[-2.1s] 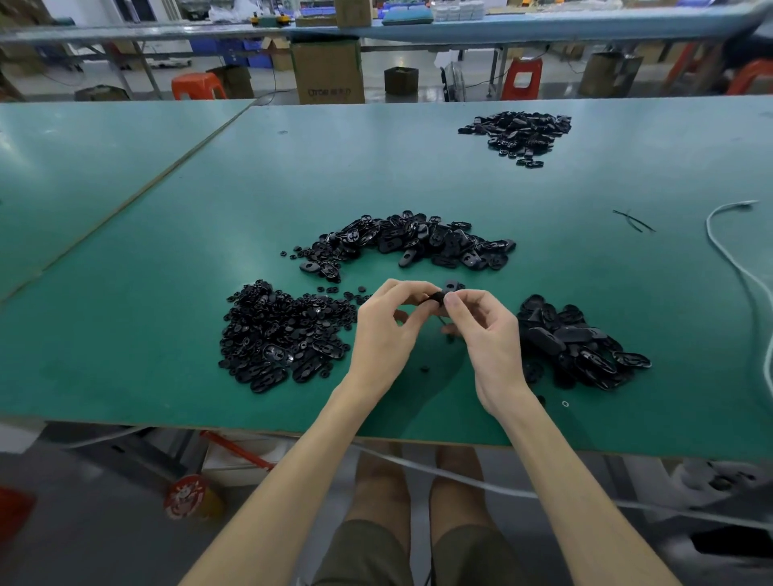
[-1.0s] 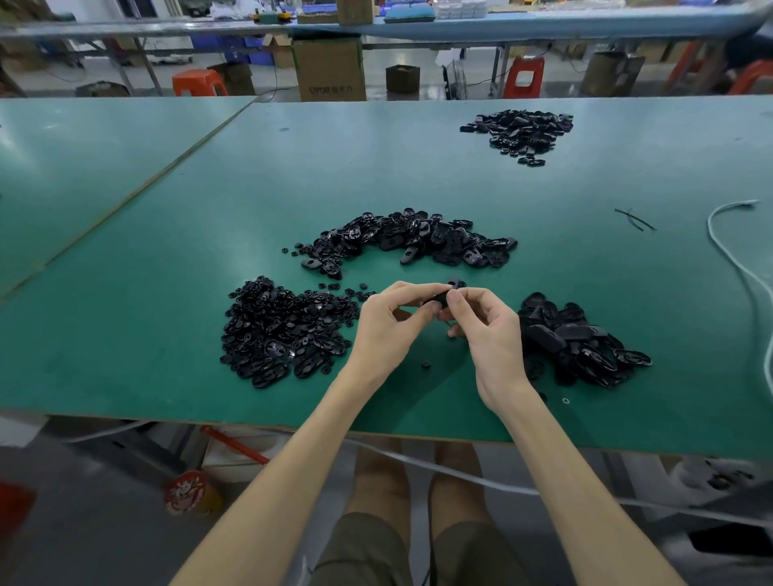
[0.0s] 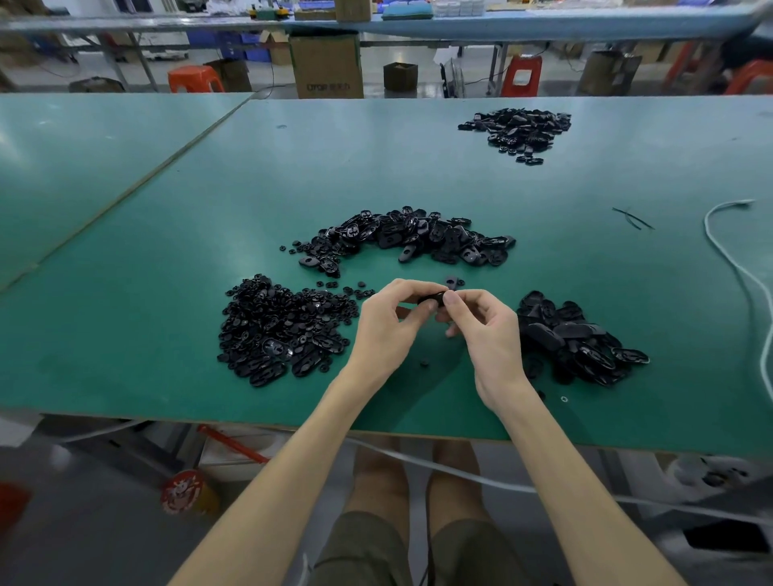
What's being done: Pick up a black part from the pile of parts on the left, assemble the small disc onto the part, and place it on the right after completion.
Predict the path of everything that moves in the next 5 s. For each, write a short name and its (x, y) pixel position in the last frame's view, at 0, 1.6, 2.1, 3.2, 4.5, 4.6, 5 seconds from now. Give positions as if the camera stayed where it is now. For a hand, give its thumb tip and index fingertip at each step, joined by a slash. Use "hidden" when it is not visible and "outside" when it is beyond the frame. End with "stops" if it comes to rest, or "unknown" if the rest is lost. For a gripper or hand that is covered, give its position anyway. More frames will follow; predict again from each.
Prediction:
left hand: (427, 304)/(439, 292) (436, 270)/(463, 258) (425, 290)/(430, 288) (378, 294)/(382, 293) (430, 300)/(432, 292) (432, 300)/(432, 292) (420, 293)/(432, 295)
right hand: (447, 297)/(445, 302) (439, 307)/(440, 304) (456, 299)/(461, 292) (445, 307)/(445, 300) stops

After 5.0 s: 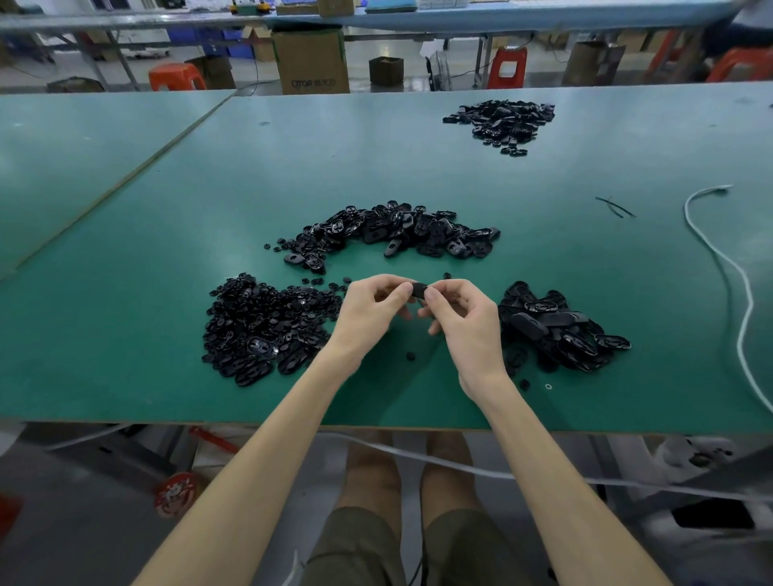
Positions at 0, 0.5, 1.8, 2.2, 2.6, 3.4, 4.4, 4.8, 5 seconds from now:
black oval plastic part: (419, 290) (423, 290) (428, 290) (426, 292) (426, 295) (414, 300) (416, 297) (474, 276) (533, 298)
left hand: (405, 286)/(417, 288) (409, 290)/(415, 289) (412, 292)/(416, 291) (411, 297)/(414, 297) (422, 304)/(420, 307) (415, 305)/(413, 307) (415, 301)/(414, 301) (467, 283)/(465, 279) (533, 300)/(532, 294)
right hand: (428, 293)/(428, 295) (432, 289)/(433, 294) (431, 297)/(443, 293) (424, 299)/(435, 289) (426, 301)/(429, 287) (423, 301)/(425, 294) (427, 300)/(429, 292) (424, 303)/(417, 283) (444, 312)/(435, 298)

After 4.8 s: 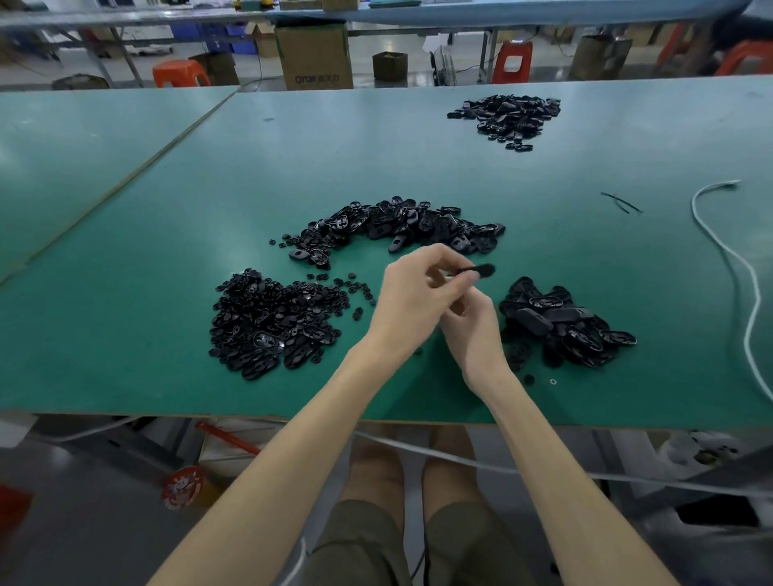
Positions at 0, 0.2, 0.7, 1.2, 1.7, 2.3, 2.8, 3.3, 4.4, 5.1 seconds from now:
black oval plastic part: (478, 271) (538, 293) hidden hidden hidden hidden hidden hidden hidden hidden
black oval plastic part: hidden hidden hidden (456, 283) (447, 291) (436, 284) (437, 286) (438, 283) (431, 288) (421, 284)
thin black stick: hidden hidden (423, 294) hidden hidden (429, 305) (429, 305) (430, 308) hidden hidden
left hand: (472, 278)/(470, 274) (538, 295)/(536, 289) (518, 271)/(522, 270) (436, 300)/(455, 267) (428, 287)/(435, 284) (382, 287)/(379, 285) (394, 296)/(396, 293) (420, 290)/(419, 286) (421, 291)/(419, 290) (420, 288)/(413, 275)
right hand: (429, 299)/(421, 279) (449, 308)/(440, 294) (467, 287)/(447, 283) (458, 294)/(468, 271) (457, 292)/(460, 273) (449, 291)/(444, 282) (449, 291)/(444, 283) (450, 290)/(447, 283) (435, 298)/(435, 286) (429, 300)/(432, 287)

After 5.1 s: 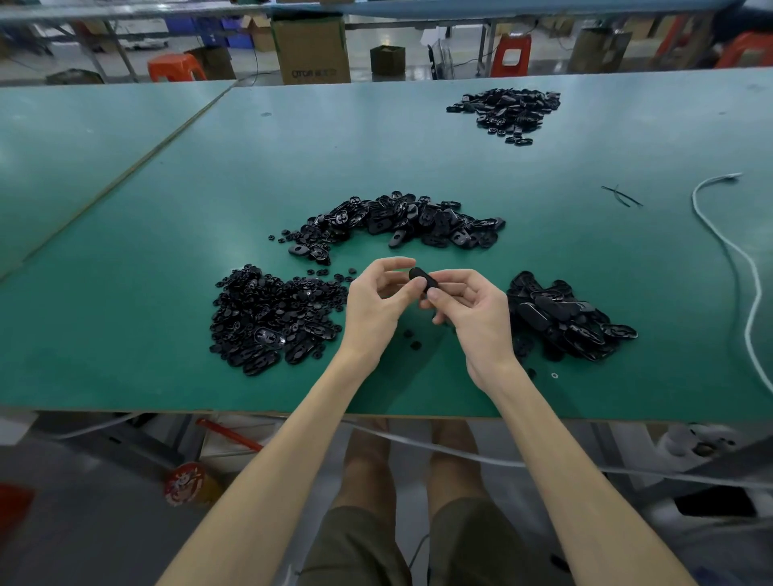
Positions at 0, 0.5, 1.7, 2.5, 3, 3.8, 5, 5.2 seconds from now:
black oval plastic part: (423, 279) (418, 273) (424, 289) (433, 288) (437, 271) hidden hidden hidden
left hand: (421, 283)/(414, 270) (418, 281)/(413, 268) (420, 299)/(430, 286) (430, 297)/(433, 282) (431, 278)/(436, 266) (478, 262)/(506, 253) (451, 215)/(445, 190) (472, 196)/(455, 183)
right hand: (430, 295)/(433, 282) (432, 286)/(433, 281) (434, 293)/(440, 292) (440, 289)/(444, 286) (443, 287)/(444, 276) (449, 299)/(443, 288) (439, 293)/(434, 286) (439, 292)/(434, 284)

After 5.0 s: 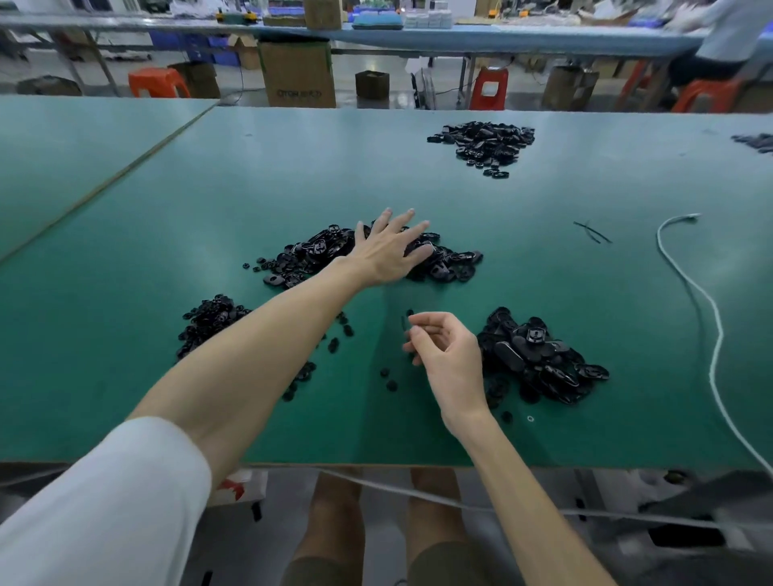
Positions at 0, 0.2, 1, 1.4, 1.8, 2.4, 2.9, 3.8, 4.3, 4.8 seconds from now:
black oval plastic part: hidden hidden hidden hidden hidden (410, 316) (381, 335) (388, 333) (396, 329) (397, 325)
bunch of black oval parts: (401, 246) (404, 247) (378, 297) (374, 306) stops
left hand: (429, 249)/(424, 223) (450, 231)/(434, 216) (427, 305)/(420, 281) (412, 296)/(412, 277) (403, 280)/(411, 278) (400, 308)/(400, 307) (330, 321)/(329, 318) (355, 330)/(350, 327) (381, 319)/(378, 312) (383, 321)/(383, 315)
right hand: (416, 331)/(411, 323) (416, 329)/(411, 321) (411, 336)/(405, 330) (419, 331)/(415, 322) (419, 330)/(415, 320) (407, 323)/(409, 321) (393, 334)/(389, 333) (400, 332)/(395, 324) (411, 330)/(406, 317) (414, 328)/(413, 319)

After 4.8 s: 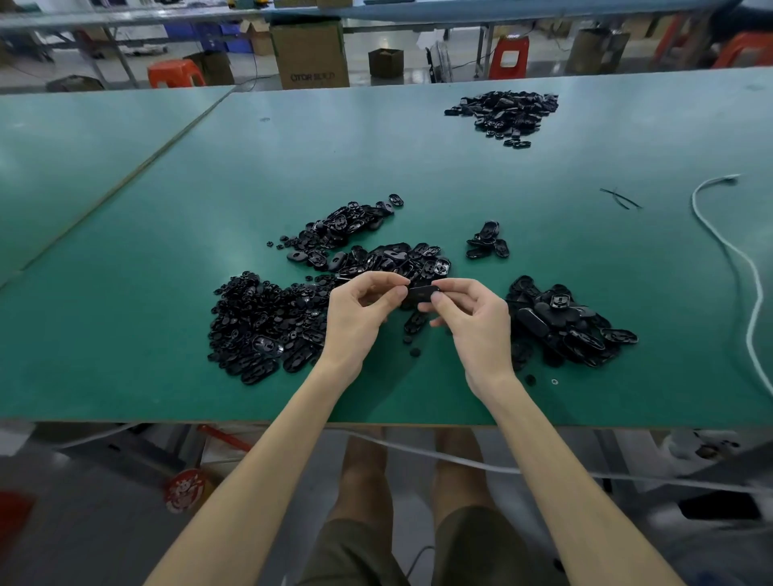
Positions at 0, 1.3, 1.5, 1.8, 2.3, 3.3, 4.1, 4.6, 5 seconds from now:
left hand: (405, 291)/(405, 284) (414, 302)/(402, 292) (411, 300)/(400, 292) (409, 299)/(401, 293) (411, 294)/(407, 282) (414, 296)/(417, 285) (415, 305)/(426, 287) (409, 310)/(424, 293) (406, 311)/(424, 295)
right hand: (436, 296)/(435, 287) (424, 300)/(427, 292) (422, 303)/(427, 292) (419, 305)/(425, 295) (423, 301)/(425, 291) (426, 294)/(428, 284) (431, 296)/(435, 286) (424, 300)/(432, 292) (423, 303)/(431, 297)

